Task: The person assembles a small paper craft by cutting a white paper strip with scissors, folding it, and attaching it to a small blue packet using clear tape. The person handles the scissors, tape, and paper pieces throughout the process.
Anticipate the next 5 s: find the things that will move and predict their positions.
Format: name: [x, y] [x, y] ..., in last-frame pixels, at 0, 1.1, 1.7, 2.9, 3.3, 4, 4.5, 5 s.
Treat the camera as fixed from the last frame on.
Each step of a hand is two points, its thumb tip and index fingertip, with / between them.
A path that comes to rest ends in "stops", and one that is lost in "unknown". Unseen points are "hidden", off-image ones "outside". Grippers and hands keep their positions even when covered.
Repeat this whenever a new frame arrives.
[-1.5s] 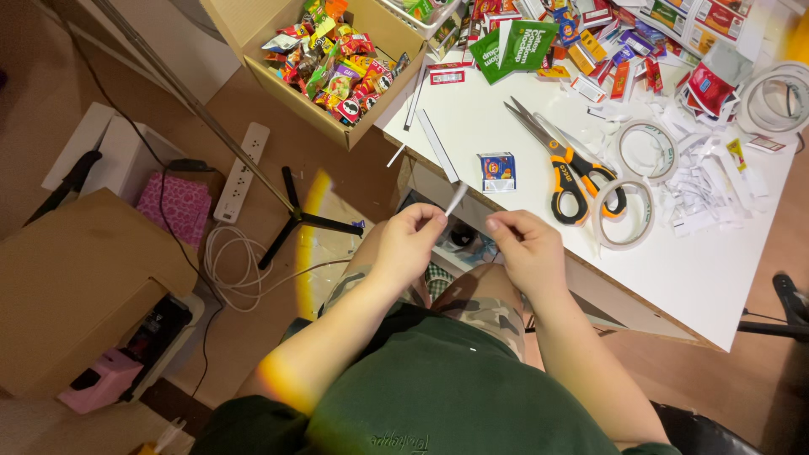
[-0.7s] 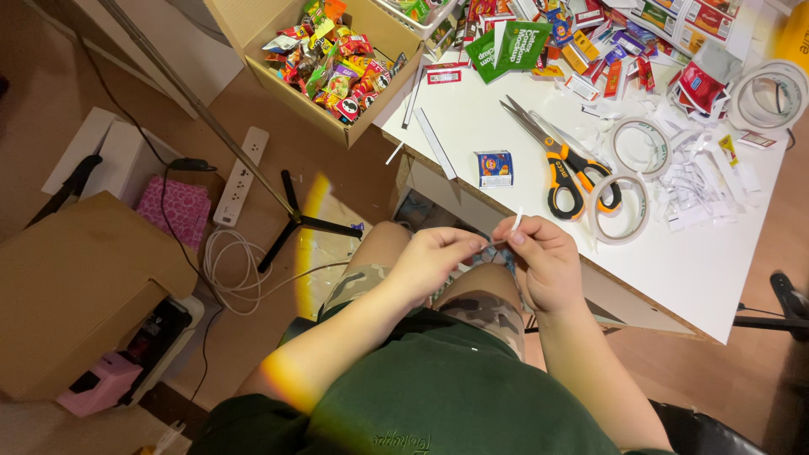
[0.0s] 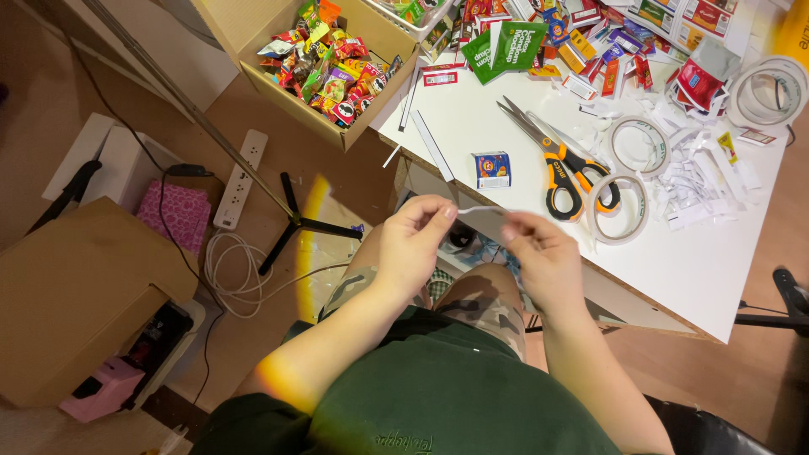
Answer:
small blue printed paper packet: [492, 169] [492, 169] [492, 169] [498, 216] [499, 221] [497, 215] stops
thin white tape strip: [480, 210] [483, 219] hidden [526, 245] [532, 242] [530, 239] [521, 242] [504, 243]
left hand: [451, 208]/[455, 209] [457, 219]/[469, 218] [453, 230]/[460, 219] [486, 240]/[493, 239] [491, 243]/[498, 244] [489, 240]/[498, 243] [491, 242]/[497, 242] [491, 244]/[491, 235]
right hand: [508, 235]/[510, 216] [497, 221]/[500, 214] [494, 182]/[539, 139] [511, 252]/[541, 234] [507, 251]/[533, 233] [504, 244]/[528, 232] [499, 247]/[526, 235] [512, 244]/[523, 238]

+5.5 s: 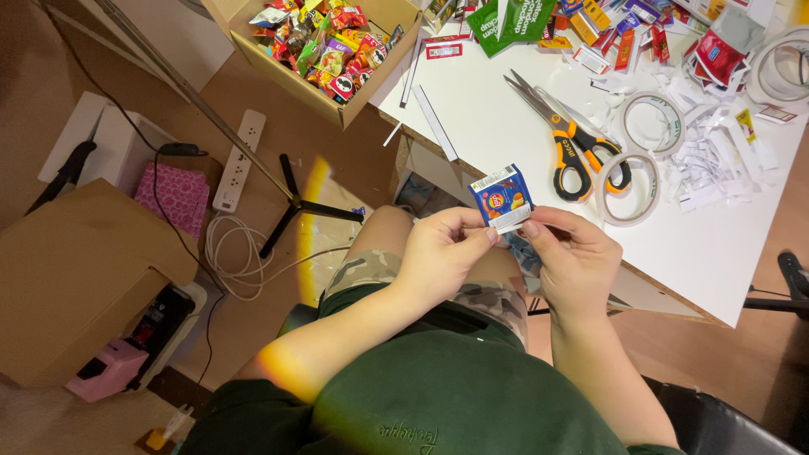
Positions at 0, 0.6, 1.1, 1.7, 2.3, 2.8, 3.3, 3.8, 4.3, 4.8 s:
small blue printed paper packet: [502, 197] [504, 200] [506, 202] [499, 206] [481, 208] [478, 211] [477, 213] [483, 217] stops
thin white tape strip: [514, 226] [529, 225] [535, 222] [536, 229] [514, 232] [510, 239] [501, 247] [514, 247] [522, 247] [516, 245]
left hand: [494, 229]/[495, 219] [494, 231]/[496, 225] [497, 234]/[499, 226] [499, 234]/[497, 233] [500, 228]/[492, 227] [496, 228]/[489, 233] [489, 225]/[484, 234] [490, 235]/[483, 247] [495, 241]/[489, 256] [492, 236]/[482, 258]
right hand: [525, 223]/[535, 215] [522, 220]/[536, 217] [523, 220]/[545, 211] [516, 227]/[554, 205] [528, 229]/[542, 208] [505, 243]/[510, 233] [500, 250]/[504, 252] [508, 243]/[513, 249] [520, 241]/[522, 246] [499, 247]/[532, 213]

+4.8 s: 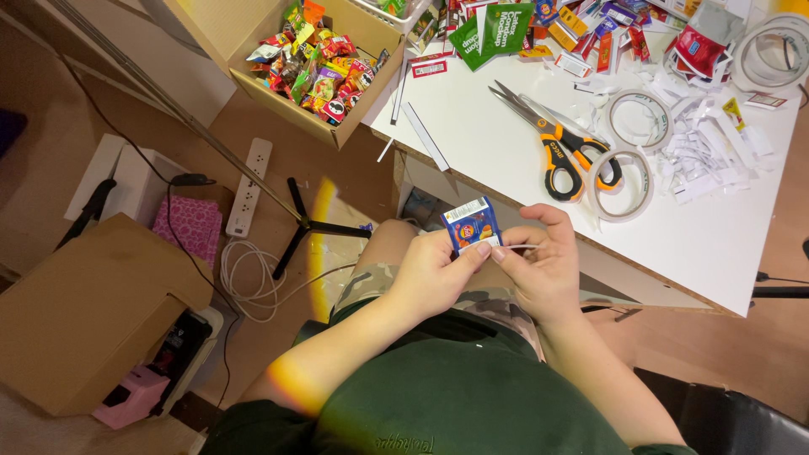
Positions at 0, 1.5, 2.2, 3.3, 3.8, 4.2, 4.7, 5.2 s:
small blue printed paper packet: [473, 226] [459, 235] [452, 226] [455, 233] [456, 233] [462, 243] [494, 273] [452, 206]
orange and black scissors: [556, 139] [556, 139] [550, 136] [585, 124] [621, 103] [598, 133] [550, 171] [479, 251]
thin white tape strip: [509, 246] [492, 212] [473, 196] [478, 202] [479, 201] [494, 213] [530, 256] [470, 173]
left hand: [483, 239]/[476, 261] [461, 215]/[461, 212] [454, 208]/[451, 207] [452, 213]/[450, 218] [455, 212]/[450, 218] [464, 222]/[463, 222] [502, 252]/[501, 251] [440, 181]/[439, 181]
right hand: [495, 250]/[525, 214] [513, 208]/[511, 205] [568, 169]/[573, 133] [582, 141]/[616, 101] [590, 137]/[607, 106] [576, 190]/[578, 124] [551, 260]/[528, 147] [462, 286]/[464, 242]

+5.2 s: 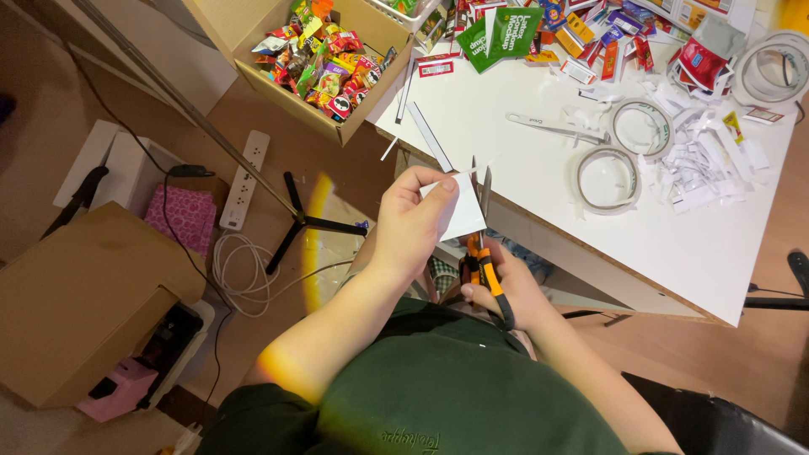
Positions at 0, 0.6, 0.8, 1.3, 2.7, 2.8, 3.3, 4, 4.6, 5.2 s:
small blue printed paper packet: [458, 207] [461, 213] [466, 216] [469, 218] [460, 217] [460, 220] [480, 228] [498, 243] [470, 203] [475, 200]
orange and black scissors: [482, 253] [487, 256] [489, 256] [491, 257] [529, 237] [528, 237] [540, 235] [577, 221] [516, 238] [491, 254]
thin white tape strip: [478, 174] [491, 178] [495, 177] [501, 182] hidden hidden hidden hidden hidden hidden
left hand: [447, 181]/[446, 181] [461, 189]/[460, 191] [463, 190]/[462, 192] [469, 193]/[466, 198] [462, 205]/[462, 202] [462, 207]/[462, 206] [483, 222]/[477, 189] [474, 227]/[488, 201] [474, 210]/[468, 221] [477, 208]/[465, 230]
right hand: [463, 287]/[466, 243] [472, 284]/[470, 252] [474, 286]/[471, 250] [475, 289]/[475, 257] [589, 246]/[500, 235] [590, 246]/[499, 234] [596, 252]/[508, 233] [516, 247]/[538, 213] [477, 282]/[488, 226] [455, 311]/[467, 233]

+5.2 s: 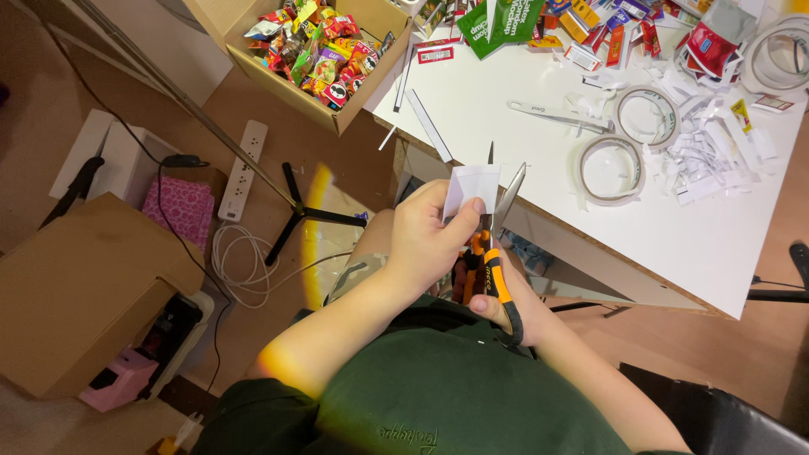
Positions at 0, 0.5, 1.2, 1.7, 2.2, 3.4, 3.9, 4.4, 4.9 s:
small blue printed paper packet: [473, 191] [470, 190] [475, 191] [478, 192] [476, 192] [498, 221] [509, 229] [502, 221] [492, 211]
orange and black scissors: [489, 246] [482, 246] [485, 247] [488, 246] [491, 244] [542, 138] [559, 151] stops
left hand: [475, 200]/[462, 222] [472, 201]/[459, 221] [477, 202]/[466, 217] [480, 202]/[466, 220] [480, 202]/[466, 222] [480, 203]/[495, 187] [490, 224]/[507, 208] [480, 225]/[482, 213] [472, 225]/[470, 208]
right hand: [452, 304]/[465, 225] [451, 304]/[473, 226] [470, 291]/[474, 261] [471, 287]/[479, 268] [466, 278]/[475, 257] [558, 185]/[561, 162] [525, 214]/[525, 206] [511, 226]/[513, 231] [498, 218]/[514, 193]

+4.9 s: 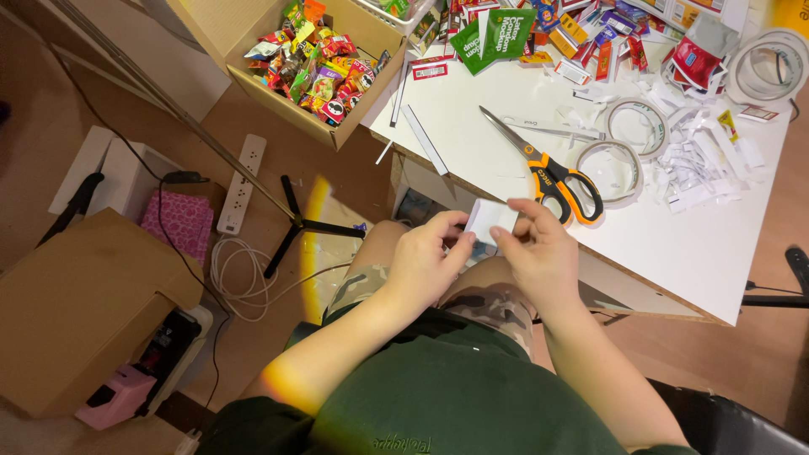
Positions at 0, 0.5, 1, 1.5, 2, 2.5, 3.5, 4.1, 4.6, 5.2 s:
small blue printed paper packet: [490, 222] [485, 156] stops
orange and black scissors: [546, 169] [546, 169] [529, 138] [544, 139] [544, 141] [532, 144] stops
thin black and white paper strip: [399, 94] [399, 94] [399, 94] [415, 87] [418, 92] [422, 106] [435, 105] [435, 105] [457, 147] [490, 211]
left hand: [471, 237]/[469, 220] [406, 183]/[408, 175] [400, 122]/[388, 118] [389, 116]/[387, 121] [394, 122]/[387, 123] [402, 111]/[397, 97] [406, 130]/[412, 122] [454, 125]/[454, 119] [457, 135]/[447, 108] [485, 197]/[496, 209]
right hand: [496, 230]/[512, 205] [497, 155]/[512, 130] [536, 173]/[538, 161] [540, 190]/[550, 178] [537, 189]/[549, 178] [508, 183]/[513, 171] [482, 116]/[477, 112] [479, 123]/[475, 123] [525, 142]/[526, 144] [497, 209]/[507, 192]

